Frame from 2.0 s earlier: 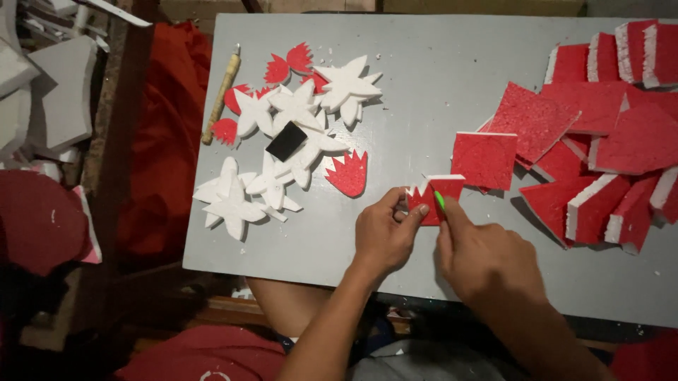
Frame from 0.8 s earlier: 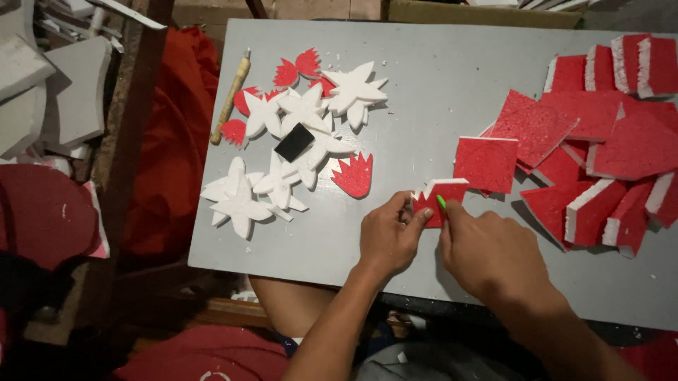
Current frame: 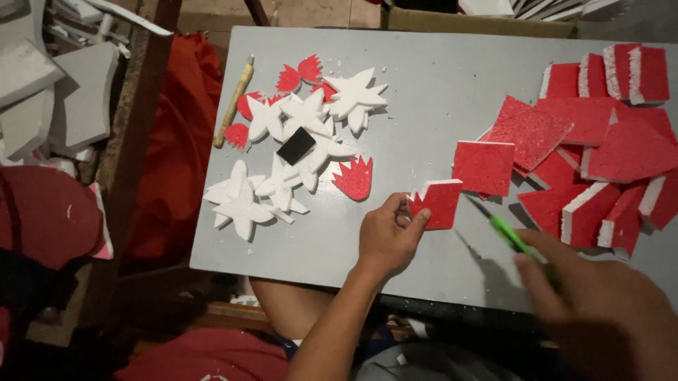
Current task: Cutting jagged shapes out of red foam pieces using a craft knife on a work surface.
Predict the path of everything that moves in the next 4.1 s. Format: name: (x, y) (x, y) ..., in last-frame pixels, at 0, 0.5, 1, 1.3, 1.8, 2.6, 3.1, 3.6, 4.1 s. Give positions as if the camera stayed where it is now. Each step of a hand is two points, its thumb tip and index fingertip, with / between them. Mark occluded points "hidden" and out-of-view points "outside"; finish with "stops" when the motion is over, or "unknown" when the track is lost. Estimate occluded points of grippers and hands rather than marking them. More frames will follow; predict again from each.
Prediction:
green craft knife: (511, 236) (478, 230) (467, 220) (459, 221) (459, 221) (454, 216) (455, 220) (448, 215) (447, 220)
right hand: (525, 261)/(525, 233) (485, 242)/(473, 267) (472, 240)/(451, 228) (462, 242)/(450, 222) (460, 251)/(461, 225) (460, 236)/(461, 253) (462, 246)/(462, 254) (454, 226)/(451, 247) (452, 231)/(444, 251)

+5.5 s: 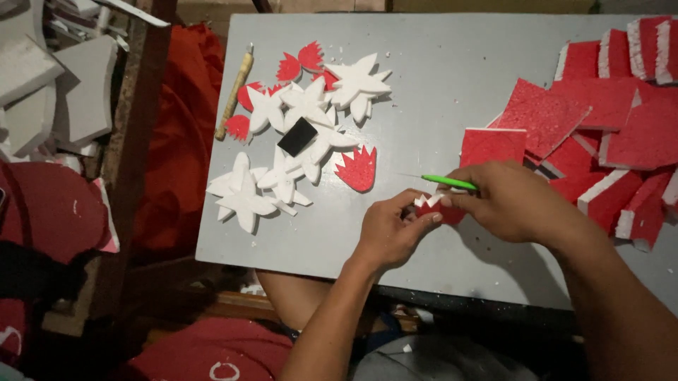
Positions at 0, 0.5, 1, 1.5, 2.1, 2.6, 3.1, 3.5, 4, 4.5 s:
green craft knife: (448, 182) (509, 215) (498, 247) (481, 215) (465, 205) (494, 210) (471, 212) (467, 211) stops
left hand: (439, 216)/(432, 212) (433, 212)/(425, 191) (433, 211)/(424, 191) (439, 203)/(427, 193) (429, 197)/(414, 202) (442, 200)/(430, 200) (441, 207)/(431, 199) (443, 211)/(433, 198) (442, 215)/(434, 201) (446, 210)/(441, 207)
right hand: (445, 196)/(442, 202) (486, 240)/(474, 224) (507, 258)/(485, 267) (484, 235)/(467, 226) (467, 230)/(464, 200) (494, 233)/(489, 209) (472, 234)/(465, 206) (468, 236)/(466, 207) (468, 241)/(472, 212) (468, 236)/(475, 221)

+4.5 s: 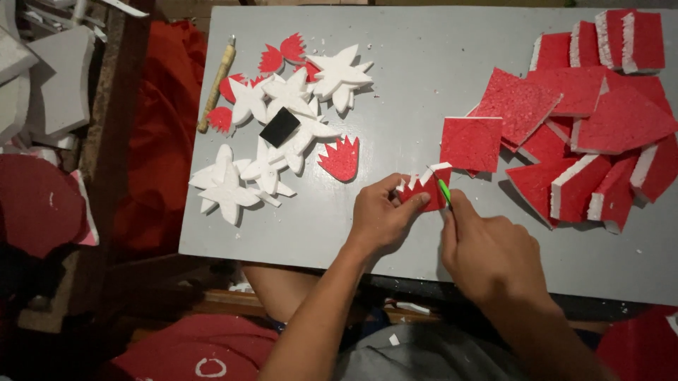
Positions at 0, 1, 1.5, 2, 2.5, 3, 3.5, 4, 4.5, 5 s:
green craft knife: (445, 194) (450, 199) (448, 200) (472, 217) (469, 202) (464, 203) (463, 203) (459, 202) (455, 204) (452, 206)
right hand: (448, 220)/(455, 206) (453, 216)/(463, 229) (453, 222)/(466, 224) (486, 244)/(491, 236) (474, 225)/(467, 202) (471, 218)/(454, 200) (474, 219)/(453, 219) (469, 218)/(460, 207) (465, 218)/(452, 213) (463, 221)/(451, 217)

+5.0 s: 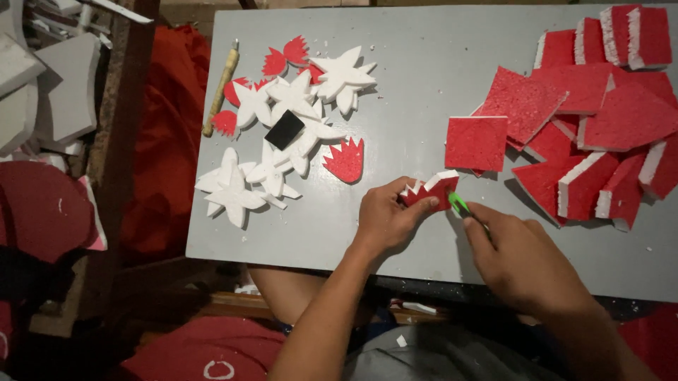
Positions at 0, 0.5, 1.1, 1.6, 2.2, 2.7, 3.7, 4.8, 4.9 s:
green craft knife: (459, 205) (453, 199) (468, 213) (484, 168) (448, 210) (469, 196) (450, 192) stops
red foam piece with jagged edge: (431, 192) (430, 189) (431, 191) (415, 182) (378, 184) (422, 178) stops
left hand: (435, 200)/(424, 202) (437, 200)/(428, 196) (437, 200)/(424, 204) (417, 184)/(406, 174) (381, 182)/(368, 175) (426, 177)/(414, 184) (426, 196)/(412, 182) (430, 188)/(412, 189) (430, 188)/(412, 191)
right hand: (470, 220)/(458, 216) (463, 209)/(450, 221) (480, 223)/(465, 215) (473, 186)/(467, 171) (421, 235)/(438, 227) (471, 216)/(472, 186) (456, 216)/(458, 197) (460, 207)/(459, 206) (460, 203)/(458, 207)

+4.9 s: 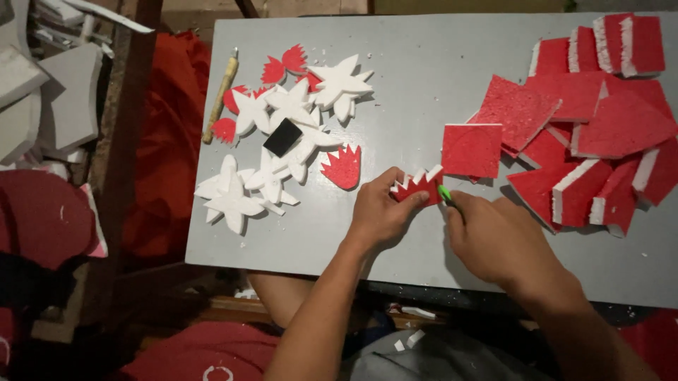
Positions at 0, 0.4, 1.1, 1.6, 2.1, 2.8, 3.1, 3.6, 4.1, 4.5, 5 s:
green craft knife: (445, 195) (448, 201) (456, 199) (456, 198) (452, 196) (448, 199) (479, 218) (442, 177) (482, 255) (442, 211) (433, 208)
red foam piece with jagged edge: (418, 187) (418, 188) (420, 188) (419, 188) (419, 187) (417, 188) (416, 189) (391, 181) (396, 187) (407, 185) (408, 184)
left hand: (425, 195)/(408, 197) (425, 194)/(403, 195) (426, 201)/(415, 191) (423, 204)/(416, 193) (427, 195)/(418, 195) (426, 194)/(415, 196) (422, 195)/(412, 199) (395, 181)/(385, 178) (398, 189)/(387, 183) (410, 187)/(400, 185) (411, 187)/(401, 187)
right hand: (455, 209)/(452, 213) (456, 216)/(453, 212) (464, 212)/(451, 200) (463, 212)/(450, 202) (457, 203)/(447, 213) (455, 205)/(441, 206) (487, 233)/(475, 220) (431, 186)/(435, 170) (475, 266)/(472, 250) (441, 224)/(438, 197) (433, 220)/(431, 197)

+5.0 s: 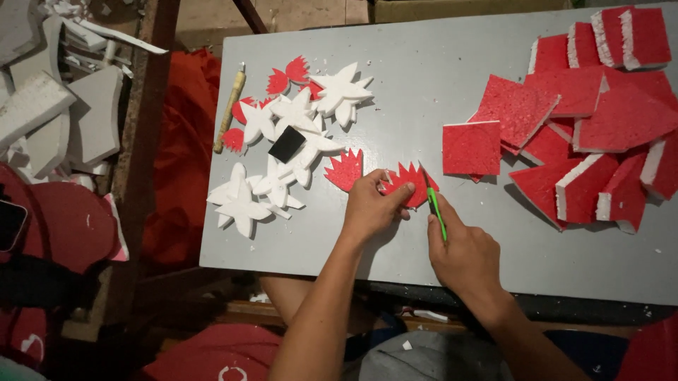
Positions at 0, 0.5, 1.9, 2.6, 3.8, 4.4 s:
green craft knife: (435, 207) (437, 203) (440, 204) (435, 203) (433, 219) (426, 224)
left hand: (412, 188)/(404, 188) (416, 192)/(404, 188) (416, 195)/(408, 187) (414, 195)/(406, 189) (416, 192)/(404, 190) (414, 188)/(393, 196)
right hand: (435, 219)/(433, 197) (440, 222)/(443, 202) (447, 218)/(440, 214) (434, 214)/(432, 215) (432, 227)/(425, 218) (426, 236)/(425, 238)

